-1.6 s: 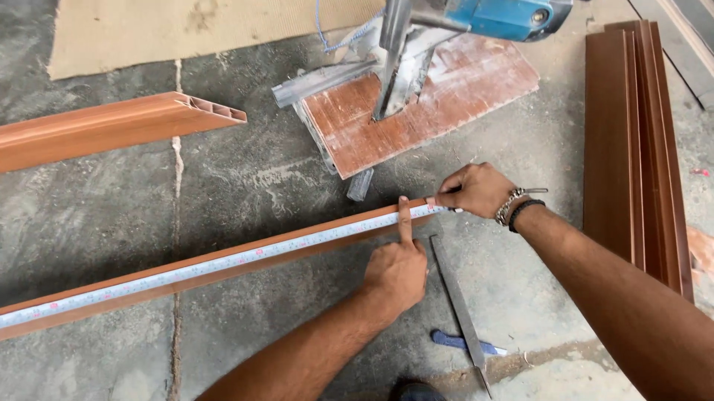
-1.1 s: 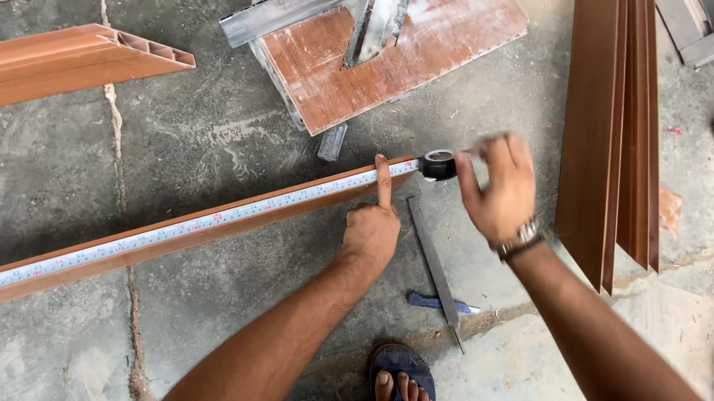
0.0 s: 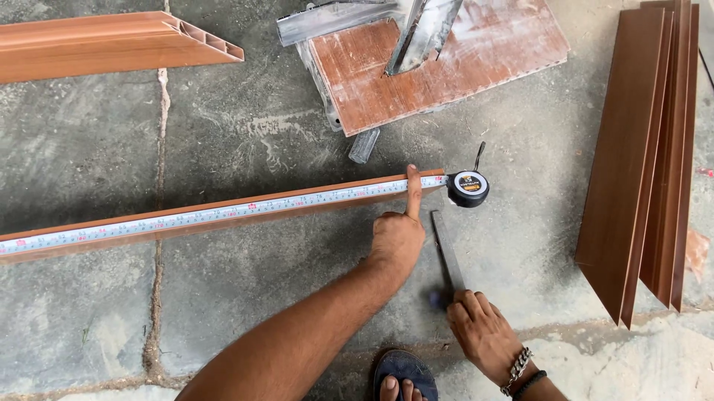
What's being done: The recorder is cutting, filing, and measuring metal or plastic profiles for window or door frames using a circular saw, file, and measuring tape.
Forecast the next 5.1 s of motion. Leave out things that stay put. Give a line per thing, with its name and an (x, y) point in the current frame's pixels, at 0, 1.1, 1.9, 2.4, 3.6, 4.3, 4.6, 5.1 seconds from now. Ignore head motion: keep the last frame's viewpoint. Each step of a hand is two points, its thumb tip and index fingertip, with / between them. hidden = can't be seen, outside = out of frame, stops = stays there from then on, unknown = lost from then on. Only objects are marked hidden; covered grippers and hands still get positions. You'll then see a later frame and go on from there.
long wood-grain PVC frame profile: (223, 216) (220, 219) (214, 219) (214, 219) (210, 217) (200, 219) stops
black tape measure: (469, 188) (469, 188) hidden hidden (461, 183) (444, 263) (425, 273) (451, 269)
blue utility knife: (441, 300) (536, 211) (424, 130) (415, 133) (469, 198) (457, 267) (437, 281) (455, 281)
left hand: (376, 242)/(390, 207) (388, 232)/(394, 206) (387, 236)/(395, 207) (389, 236)/(396, 204) (406, 247)/(405, 209) (240, 307)/(222, 317) (269, 302)/(256, 313) (340, 256)/(331, 242)
right hand: (449, 325)/(453, 308) (528, 199)/(491, 205) (397, 159)/(400, 167) (394, 165)/(399, 171) (445, 191)/(457, 166) (424, 286)/(428, 262) (408, 289)/(416, 272) (436, 279)/(444, 251)

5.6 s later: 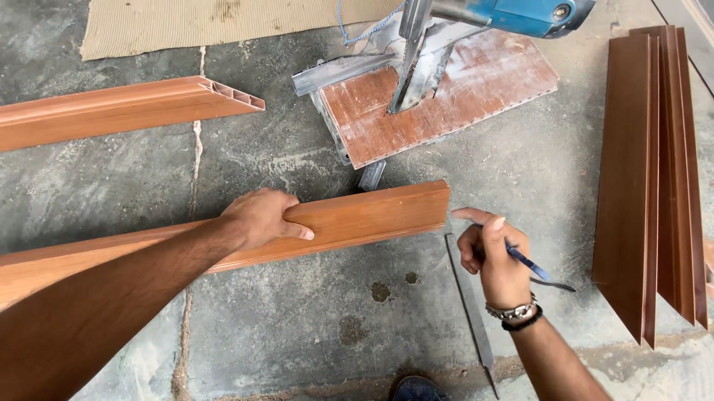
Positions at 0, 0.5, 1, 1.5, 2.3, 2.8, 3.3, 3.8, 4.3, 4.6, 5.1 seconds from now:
long wood-grain PVC frame profile: (240, 239) (232, 248) (232, 248) (234, 248) (219, 242) (225, 255) (72, 286) (242, 188) (263, 139) (262, 136) (221, 147)
black tape measure: (488, 273) (513, 255) stops
blue utility knife: (520, 257) (454, 245) (445, 259) stops
blue and grey miter saw: (452, 25) (452, 25) (452, 25) (452, 25) (452, 25) (452, 25) (452, 25) (452, 25) (489, 9) (486, 13) outside
left hand: (309, 241)/(289, 224) (304, 247)/(278, 231) (299, 247)/(270, 234) (298, 248)/(272, 235) (308, 237)/(281, 213) (323, 257)/(296, 229) (363, 209)/(340, 214) (334, 207)/(338, 137) (373, 134)/(361, 95) (370, 128)/(356, 89) (365, 125)/(353, 85)
right hand: (495, 221)/(462, 214) (423, 218)/(426, 199) (411, 218)/(420, 212) (409, 216)/(419, 211) (456, 261)/(465, 249) (476, 129)/(488, 125) (400, 171)/(391, 172) (531, 115)/(511, 129) (497, 123)/(471, 134) (493, 125)/(462, 139) (466, 137)/(487, 120)

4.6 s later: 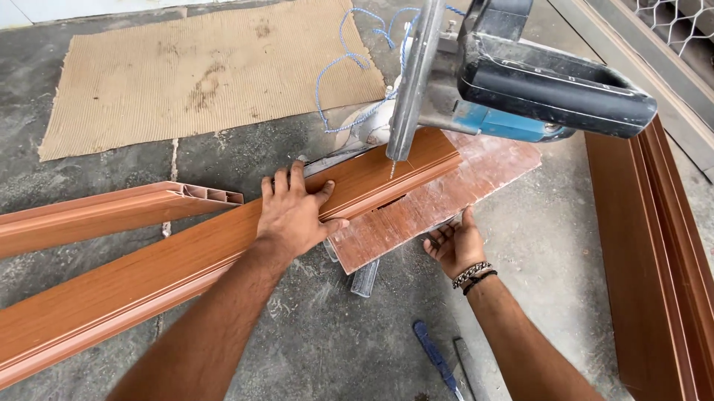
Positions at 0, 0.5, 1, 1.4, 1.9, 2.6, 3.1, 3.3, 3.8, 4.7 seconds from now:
long wood-grain PVC frame profile: (229, 251) (189, 266) (166, 269) (168, 275) (161, 275) (170, 270) (166, 276) (166, 274) (176, 268) (176, 270)
blue and grey miter saw: (452, 109) (458, 101) (456, 78) (465, 87) (458, 90) (455, 90) (453, 94) (449, 92) (466, 68) (446, 97)
left hand: (347, 227)/(330, 186) (341, 226)/(326, 183) (314, 240)/(299, 187) (323, 237)/(301, 184) (323, 237)/(297, 181) (323, 237)/(300, 183) (321, 237)/(301, 183) (323, 236)/(302, 181) (330, 210)/(322, 178) (330, 219)/(320, 184)
right hand: (471, 206)/(443, 220) (448, 245)/(466, 221) (450, 77)/(519, 75) (470, 88)/(540, 83) (463, 100)/(532, 89) (470, 101)/(535, 100) (464, 121)/(526, 112) (455, 112)/(520, 110) (492, 29)/(534, 34) (457, 112)/(514, 120)

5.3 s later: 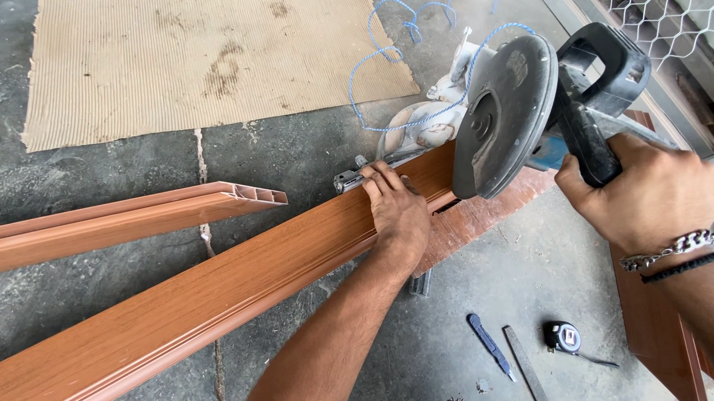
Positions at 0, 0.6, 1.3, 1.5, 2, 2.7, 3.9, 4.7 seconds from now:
long wood-grain PVC frame profile: (240, 281) (247, 282) (236, 281) (226, 291) (286, 358) outside outside (303, 381)
flat metal file: (524, 363) (524, 363) (524, 363) (524, 363) (508, 359) (595, 392) (583, 359) outside
blue and grey miter saw: (538, 123) (537, 134) (525, 144) (542, 142) (601, 150) stops
left hand: (403, 227)/(391, 199) (404, 235)/(396, 208) (404, 222)/(393, 201) (409, 220)/(393, 179) outside/(215, 385) outside outside outside
right hand: (567, 157)/(615, 179) (556, 178)/(604, 190) (515, 208)/(553, 221) (522, 206)/(568, 205) (516, 395)/(535, 383) (556, 354)/(537, 324) (530, 332)/(514, 316) (479, 315)/(479, 321)

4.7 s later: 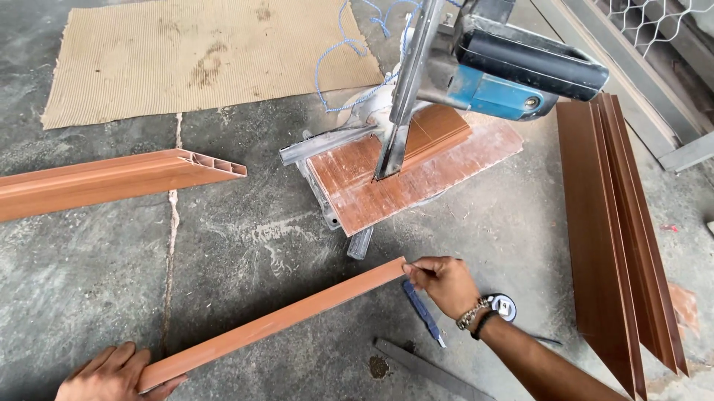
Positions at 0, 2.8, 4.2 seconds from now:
long wood-grain PVC frame profile: (257, 331) outside (192, 226)
left hand: (175, 375)/(140, 363) (234, 358)/(206, 378) (345, 197)/(327, 155)
right hand: (407, 270)/(410, 278) (319, 261)/(321, 267) (442, 184)/(432, 191)

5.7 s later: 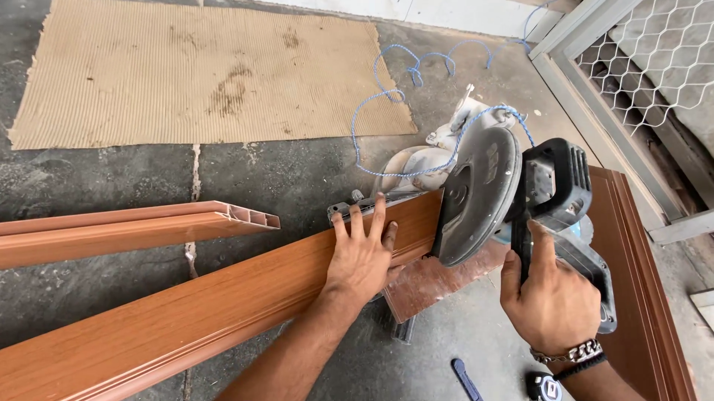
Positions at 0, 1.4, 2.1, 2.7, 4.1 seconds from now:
long wood-grain PVC frame profile: (223, 306) (223, 306) (159, 331) outside outside
blue and grey miter saw: (513, 200) (507, 198) (537, 187) stops
left hand: (400, 272)/(390, 226) (404, 265)/(395, 221) (340, 304)/(308, 231) outside outside
right hand: (511, 254)/(536, 220) (513, 259)/(535, 224) (566, 340)/(595, 313) outside (496, 395)/(483, 387)

